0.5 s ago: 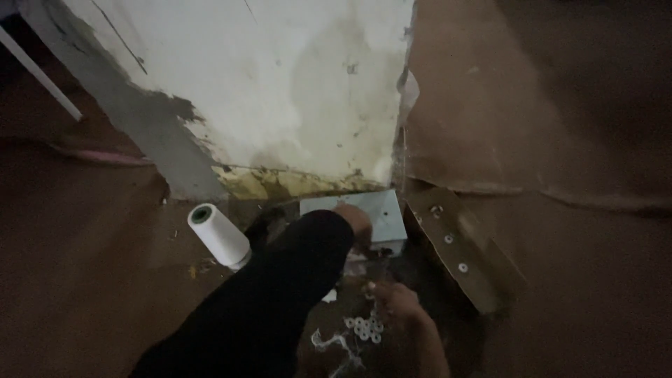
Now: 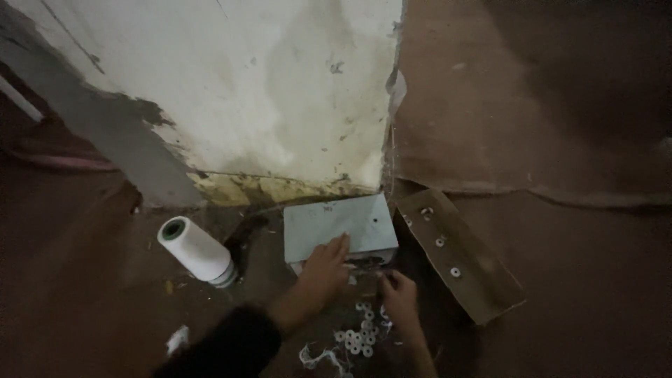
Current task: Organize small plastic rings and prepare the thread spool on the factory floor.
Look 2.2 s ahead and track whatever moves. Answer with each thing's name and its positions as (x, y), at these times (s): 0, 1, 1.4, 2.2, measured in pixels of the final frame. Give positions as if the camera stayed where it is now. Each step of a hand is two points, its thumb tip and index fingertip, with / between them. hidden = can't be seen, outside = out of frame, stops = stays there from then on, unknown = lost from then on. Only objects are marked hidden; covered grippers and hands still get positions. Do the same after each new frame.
small plastic ring: (380, 274) (391, 263) (386, 256) (387, 250)
left hand: (347, 280)/(346, 265) (344, 287)/(342, 282) (342, 278)/(340, 269) (338, 277)/(337, 269)
right hand: (378, 272)/(374, 273) (388, 264)/(385, 267) (382, 256)/(383, 258) (383, 251)/(385, 253)

